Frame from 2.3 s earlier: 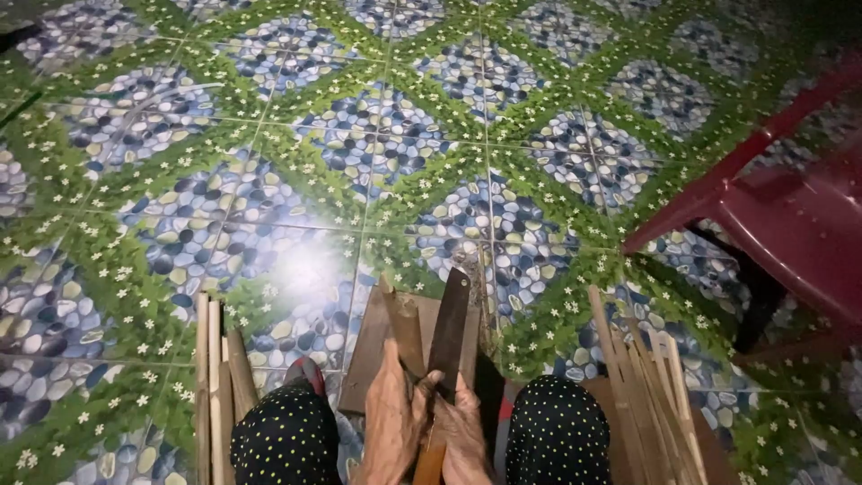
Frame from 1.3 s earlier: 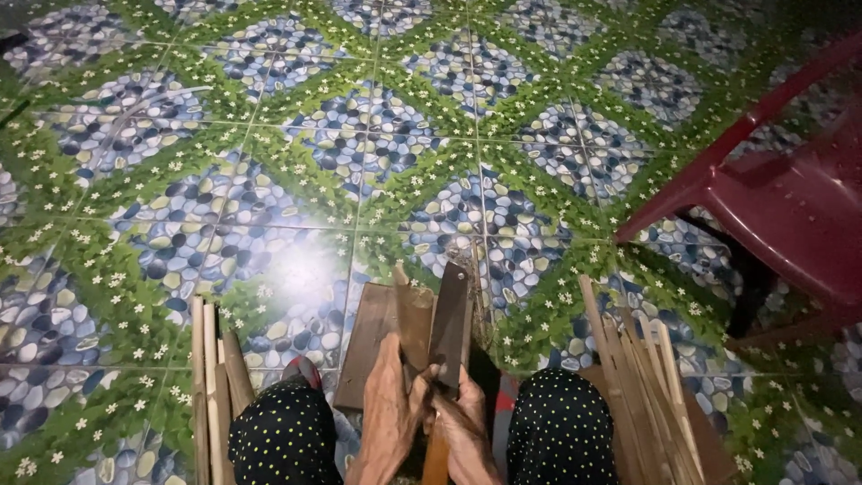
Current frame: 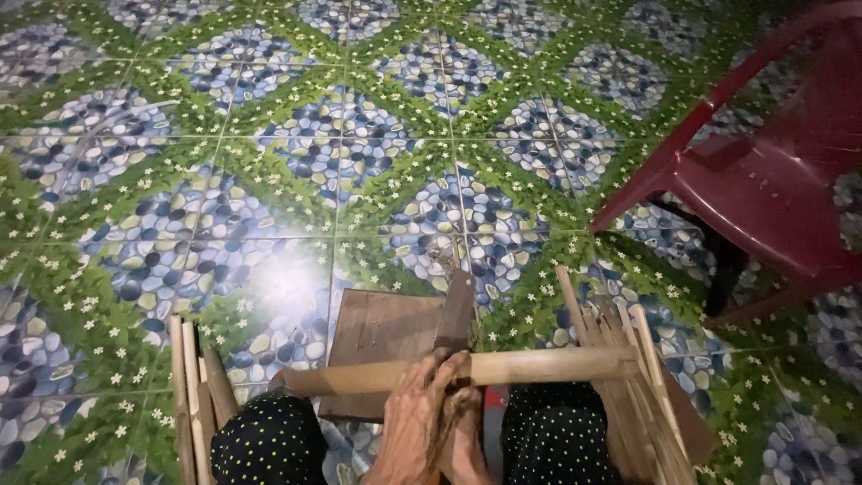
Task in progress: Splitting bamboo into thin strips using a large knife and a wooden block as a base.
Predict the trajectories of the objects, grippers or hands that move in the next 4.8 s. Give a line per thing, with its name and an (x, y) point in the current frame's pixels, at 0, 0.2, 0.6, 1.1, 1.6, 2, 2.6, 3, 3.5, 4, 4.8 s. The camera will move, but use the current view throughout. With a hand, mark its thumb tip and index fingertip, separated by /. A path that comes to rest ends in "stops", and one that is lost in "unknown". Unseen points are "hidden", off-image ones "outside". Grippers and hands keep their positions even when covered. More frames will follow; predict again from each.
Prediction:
wide split bamboo piece: (458, 369) (458, 355) (413, 342) (370, 380) (307, 386) (293, 380) (296, 375) (311, 373) stops
large knife with orange handle: (451, 344) (451, 376) (442, 367) (431, 372) (419, 426) (430, 438) (428, 426) (432, 392) (436, 397) (411, 400) (427, 374)
left hand: (466, 393)/(465, 356) (443, 389)/(440, 353) (408, 376)/(394, 373) (386, 373)/(374, 350) (348, 370)/(342, 348) (324, 367)/(321, 350) (330, 369)/(331, 355) (343, 367)/(344, 351) (340, 375)/(335, 362) (336, 376)/(332, 360) (343, 364)/(336, 348)
right hand: (446, 411)/(456, 406) (447, 369)/(458, 375) (435, 343)/(439, 355) (424, 357)/(426, 355) (403, 413)/(420, 388) (425, 418)/(446, 402) (420, 403)/(424, 387) (426, 370)/(423, 367) (427, 372)/(431, 375) (399, 377)/(404, 392) (418, 362)/(427, 346)

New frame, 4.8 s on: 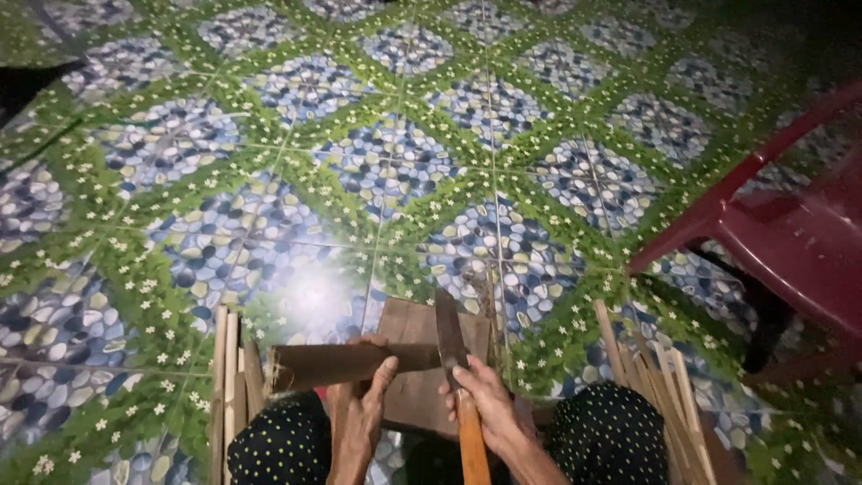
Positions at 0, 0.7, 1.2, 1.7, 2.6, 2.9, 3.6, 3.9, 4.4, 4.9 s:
wide split bamboo piece: (358, 362) (346, 367) (359, 368) (356, 365) (352, 361) (354, 362) (401, 355) (433, 348) (436, 347) (451, 343)
large knife with orange handle: (461, 385) (456, 405) (450, 414) (436, 415) (433, 412) (443, 411) (476, 375) (500, 356) (500, 356) (509, 359)
left hand: (392, 359)/(385, 344) (364, 371)/(348, 346) (368, 381)/(351, 350) (374, 376)/(348, 347) (370, 366)/(341, 348) (375, 367)/(348, 348) (362, 357)/(358, 329) (298, 352)/(294, 325) (256, 358)/(270, 332) (239, 358)/(236, 355)
right hand: (455, 372)/(462, 359) (451, 381)/(445, 379) (437, 379)/(436, 389) (425, 383)/(422, 395) (420, 385)/(417, 400) (434, 379)/(427, 390) (471, 356)/(466, 335) (492, 344)/(487, 322) (492, 342)/(487, 322) (502, 341)/(498, 318)

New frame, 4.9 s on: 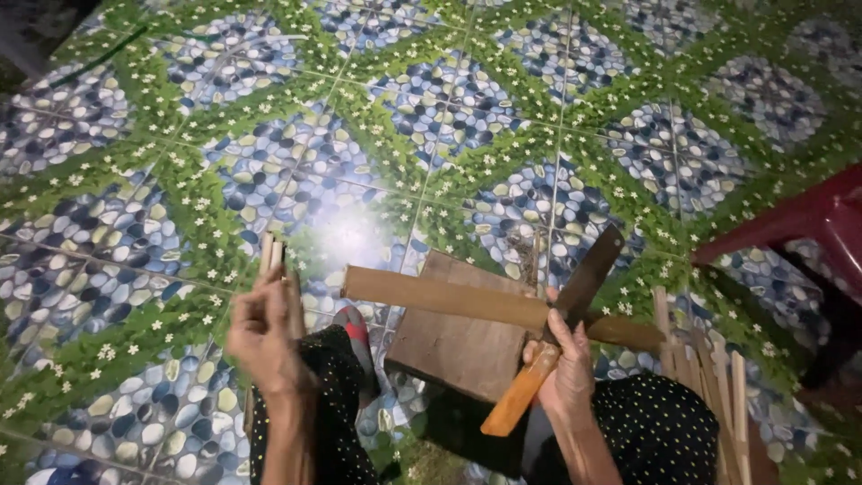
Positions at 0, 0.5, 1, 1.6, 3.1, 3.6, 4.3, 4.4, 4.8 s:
wide split bamboo piece: (496, 306) (466, 300) (383, 306) (370, 303) (380, 296) (384, 304) (377, 301) stops
large knife with orange handle: (556, 333) (539, 333) (488, 353) (481, 373) (478, 364) (471, 372) (465, 379) (464, 377) (474, 378)
left hand: (283, 289)/(280, 285) (401, 317)/(387, 313) (375, 300)/(368, 285) (373, 301)/(370, 283) (382, 301)/(375, 288) (382, 298)/(377, 294) (381, 299)/(357, 274) (382, 299)/(359, 272) (393, 309)/(382, 287)
right hand: (553, 313)/(550, 288) (538, 310)/(535, 294) (491, 322)/(488, 309) (480, 342)/(481, 340) (468, 335)/(464, 345) (465, 344)/(462, 350) (459, 349)/(452, 360) (460, 348)/(452, 360) (467, 349)/(459, 354)

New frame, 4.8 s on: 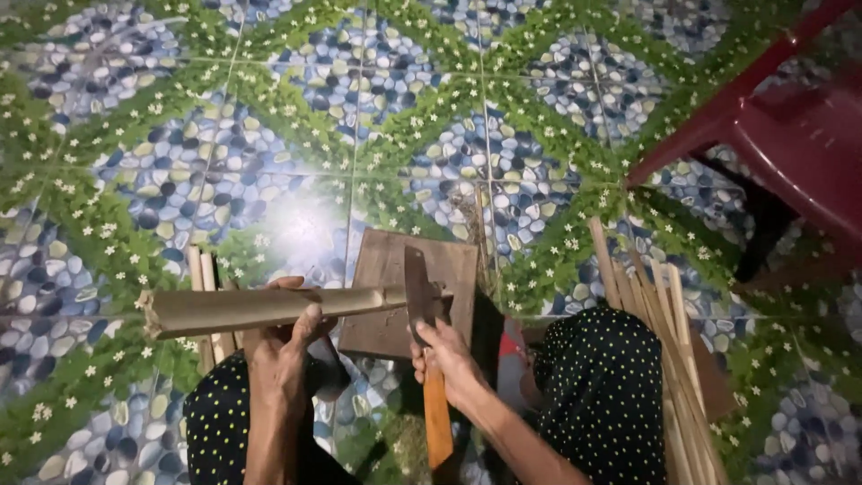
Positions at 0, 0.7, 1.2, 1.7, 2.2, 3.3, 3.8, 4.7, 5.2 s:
wide split bamboo piece: (296, 306) (304, 307) (297, 312) (300, 313) (305, 314) (306, 327) (304, 326) (321, 333) (320, 338)
large knife with orange handle: (428, 353) (435, 346) (430, 346) (437, 342) (442, 329) (430, 347) (424, 348) (411, 368) (406, 374)
left hand: (313, 309)/(301, 288) (313, 305)/(304, 291) (309, 306)/(300, 298) (319, 309)/(309, 298) (319, 312)/(314, 305) (325, 320)/(319, 319) (324, 320)/(314, 319) (349, 324)/(335, 335) (349, 324)/(331, 334)
right hand: (415, 327)/(409, 333) (424, 320)/(418, 322) (423, 321)/(424, 315) (432, 318)/(449, 312) (438, 310)/(432, 315) (415, 321)/(413, 330) (409, 325)/(406, 330) (401, 334)/(401, 336) (392, 341)/(402, 351)

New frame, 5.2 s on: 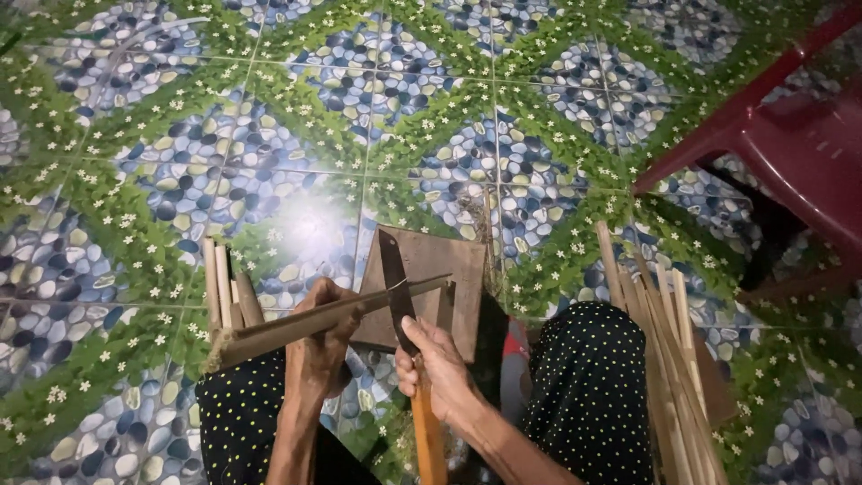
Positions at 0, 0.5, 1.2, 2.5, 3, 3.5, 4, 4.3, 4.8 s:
wide split bamboo piece: (331, 315) (328, 314) (328, 313) (327, 304) (332, 306) (329, 305) (332, 304) (334, 300) (324, 294)
large knife with orange handle: (412, 354) (373, 368) (430, 341) (431, 341) (430, 347) (423, 348) (434, 349) (434, 344) (423, 343)
left hand: (360, 303)/(342, 312) (322, 306)/(337, 303) (356, 300)/(352, 299) (331, 305)/(334, 299) (331, 307)/(336, 299) (332, 303)/(335, 299) (333, 302)/(335, 299) (332, 301)/(335, 298) (329, 292)/(330, 286)
right hand: (400, 322)/(409, 333) (364, 341)/(364, 349) (416, 313)/(415, 325) (418, 310)/(414, 324) (419, 307)/(416, 325) (413, 310)/(411, 330) (420, 309)/(418, 326) (418, 310)/(416, 328) (411, 318)/(411, 338)

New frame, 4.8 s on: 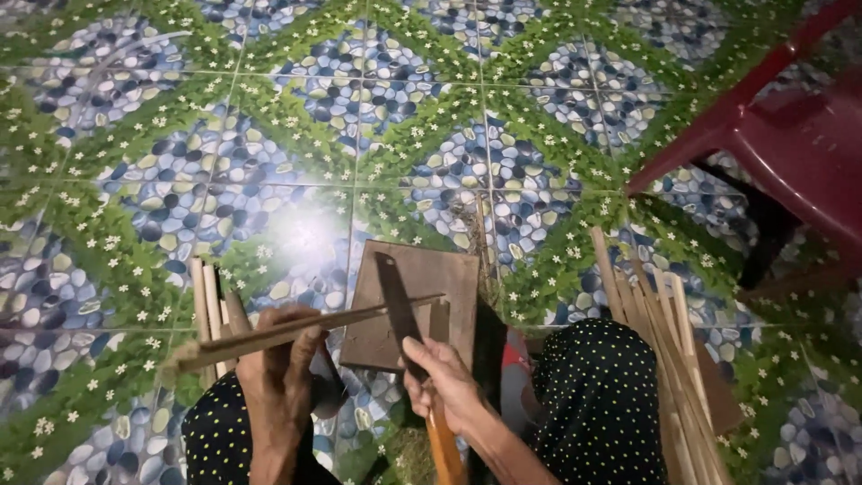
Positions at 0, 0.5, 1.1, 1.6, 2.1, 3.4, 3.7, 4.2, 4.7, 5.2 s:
wide split bamboo piece: (307, 326) (292, 334) (281, 328) (281, 325) (269, 326) (282, 316) (278, 314) (281, 321) stops
large knife with orange handle: (416, 366) (429, 370) (421, 377) (413, 376) (437, 363) (423, 371) (426, 371) (436, 363) (432, 367) (404, 380)
left hand: (312, 324)/(313, 316) (322, 343)/(303, 308) (325, 333)/(300, 307) (325, 332)/(300, 303) (265, 317)/(269, 310) (300, 316)/(291, 313) (291, 315)/(287, 322) (297, 324)/(290, 310) (305, 326)/(301, 313) (306, 326)/(300, 305)
right hand: (402, 341)/(403, 361) (415, 338)/(412, 350) (398, 344)/(398, 359) (395, 348)/(393, 364) (423, 330)/(421, 344) (408, 336)/(405, 352) (413, 335)/(408, 348) (427, 329)/(424, 342) (423, 331)/(419, 345) (392, 345)/(385, 362)

